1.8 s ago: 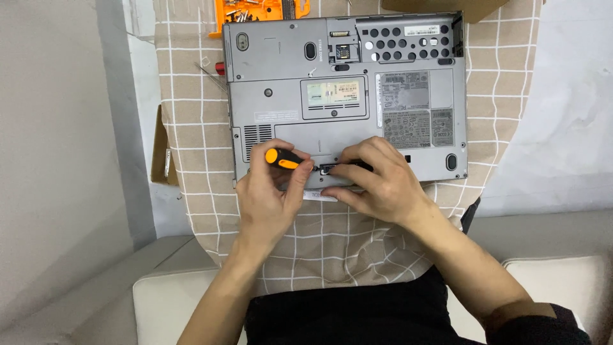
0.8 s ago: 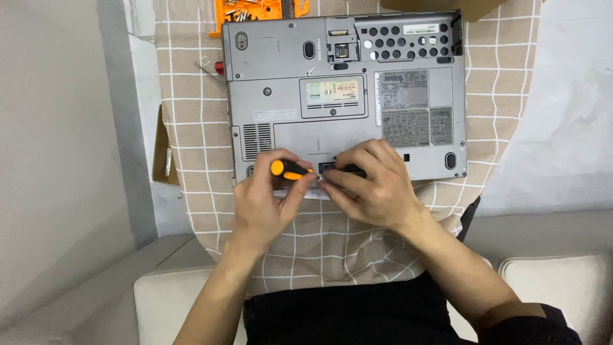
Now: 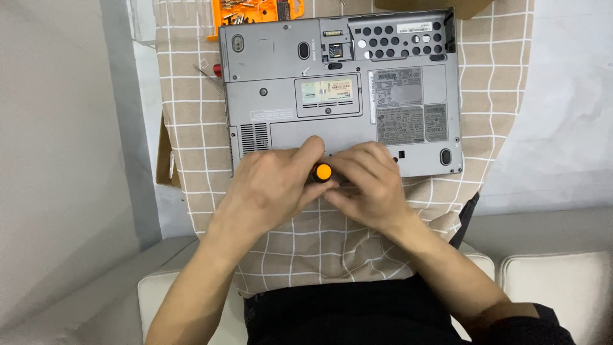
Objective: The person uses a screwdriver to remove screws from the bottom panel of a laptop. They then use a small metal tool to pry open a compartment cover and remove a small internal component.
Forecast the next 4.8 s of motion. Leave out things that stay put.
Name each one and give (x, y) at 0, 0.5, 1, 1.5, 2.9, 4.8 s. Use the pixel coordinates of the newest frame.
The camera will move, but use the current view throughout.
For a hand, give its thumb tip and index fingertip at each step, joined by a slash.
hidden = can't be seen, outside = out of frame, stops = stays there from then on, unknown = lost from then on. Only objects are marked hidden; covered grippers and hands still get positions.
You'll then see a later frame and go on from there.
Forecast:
orange and black screwdriver: (323, 173) hidden hidden hidden (333, 192) hidden
left hand: (326, 189)/(317, 166) (315, 193)/(328, 188) (369, 180)/(303, 178) (307, 188)/(312, 197) (339, 232)/(353, 194) (327, 203)/(304, 197)
right hand: (321, 177)/(325, 167) (324, 184)/(316, 182) (319, 178)/(335, 174) (317, 199)/(306, 163) (316, 193)/(320, 184) (526, 231)/(540, 100)

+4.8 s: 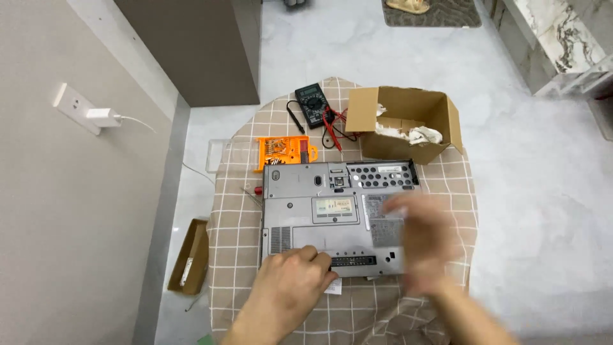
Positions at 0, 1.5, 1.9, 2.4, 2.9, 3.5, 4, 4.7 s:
orange and black screwdriver: hidden hidden hidden hidden hidden (325, 264) (305, 226) (266, 242)
left hand: (335, 278)/(319, 274) (323, 284)/(333, 273) (338, 262)/(327, 264) (324, 272)/(322, 270) (328, 251)/(315, 253) (326, 260)/(324, 256) (292, 212)/(296, 207) (273, 239)/(267, 219)
right hand: (431, 268)/(421, 208) (326, 276)/(326, 274) (328, 278)/(328, 256) (332, 270)/(326, 267) (324, 276)/(327, 268) (331, 274)/(325, 257) (345, 263)/(325, 241) (328, 277)/(326, 273)

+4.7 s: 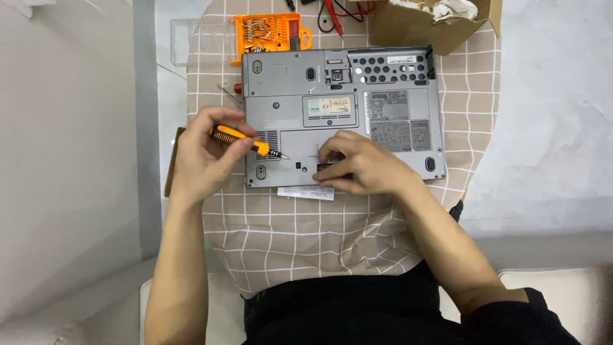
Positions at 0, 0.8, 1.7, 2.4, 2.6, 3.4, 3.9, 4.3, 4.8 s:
orange and black screwdriver: (245, 142) (301, 170) (305, 159) (317, 171) hidden hidden hidden hidden hidden
left hand: (253, 139)/(244, 114) (312, 176)/(316, 162) (319, 167)/(311, 145) (322, 179)/(325, 158) (330, 182)/(332, 165) (322, 174)/(320, 177) (329, 177)/(324, 178) (330, 174)/(316, 172) (325, 180)/(330, 171)
right hand: (322, 183)/(319, 179) (330, 186)/(333, 186) (331, 185)/(334, 187) (326, 185)/(332, 183) (324, 187)/(332, 179) (332, 186)/(327, 174) (323, 187)/(332, 176) (342, 173)/(327, 151) (337, 184)/(333, 146)

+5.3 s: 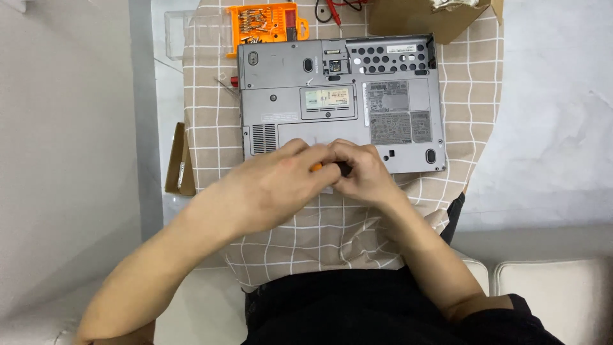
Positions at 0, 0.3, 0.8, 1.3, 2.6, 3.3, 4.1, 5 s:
orange and black screwdriver: (317, 168) hidden hidden hidden (321, 169) (302, 146) (308, 145) (371, 71)
left hand: (297, 179)/(328, 168) (319, 160)/(310, 161) (357, 195)/(329, 154) (334, 168)/(325, 156) (327, 176)/(327, 158) (316, 155)/(305, 130) (322, 159)/(313, 134) (265, 60)/(243, 35)
right hand: (320, 175)/(331, 172) (339, 162)/(330, 147) (322, 178)/(324, 162) (345, 172)/(330, 145) (341, 161)/(336, 150) (342, 161)/(335, 150) (341, 162)/(335, 151) (354, 103)/(359, 85)

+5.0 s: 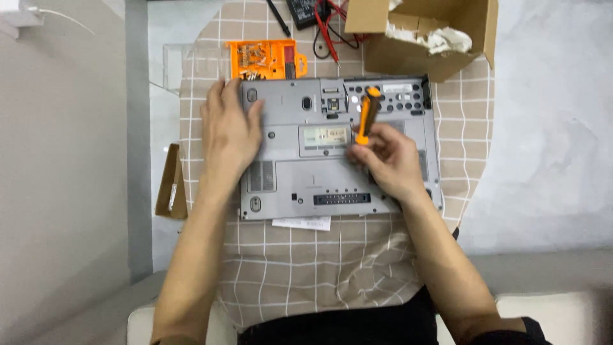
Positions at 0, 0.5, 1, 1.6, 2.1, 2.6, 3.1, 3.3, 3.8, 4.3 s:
orange and black screwdriver: (367, 118) (380, 128) (387, 132) (358, 117) (352, 122) stops
gray laptop: (338, 147) (345, 153) (354, 158) (333, 148) stops
thin metal tweezers: (223, 121) (223, 121) (227, 128) (202, 165) (287, 207) (294, 211) (298, 209) (296, 207) (289, 203) (297, 209)
left hand: (260, 105)/(238, 81) (261, 144)/(240, 120) (206, 126)/(212, 109) (207, 165)/(200, 156) (290, 211)/(288, 209) (301, 217)/(299, 214) (304, 217)/(303, 216) (304, 214)/(301, 213) (300, 212)/(292, 208) (303, 218)/(301, 214)
right hand: (350, 149)/(354, 130) (367, 156)/(368, 141) (372, 161)/(377, 147) (346, 140)/(354, 125) (342, 144)/(347, 130) stops

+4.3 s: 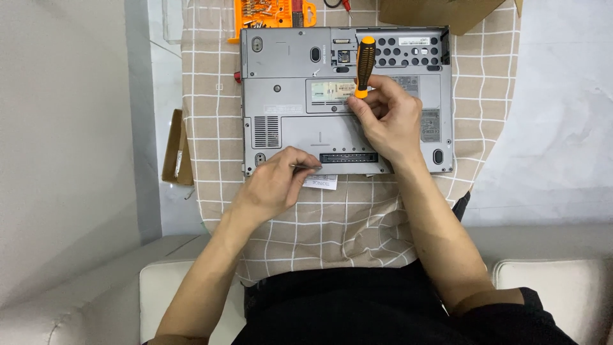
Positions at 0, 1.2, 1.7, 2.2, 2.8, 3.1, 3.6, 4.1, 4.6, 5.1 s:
thin metal tweezers: (306, 166) (310, 161) (302, 154) (301, 154) (309, 157) (310, 155) (304, 150) (302, 155) stops
left hand: (312, 170)/(310, 165) (314, 168)/(314, 162) (313, 162)/(309, 154) (312, 161)/(306, 153) (314, 167)/(314, 158) (315, 165)/(317, 158) (314, 160)/(310, 150) (312, 164)/(303, 152) (312, 167)/(309, 158) (311, 168)/(309, 155)

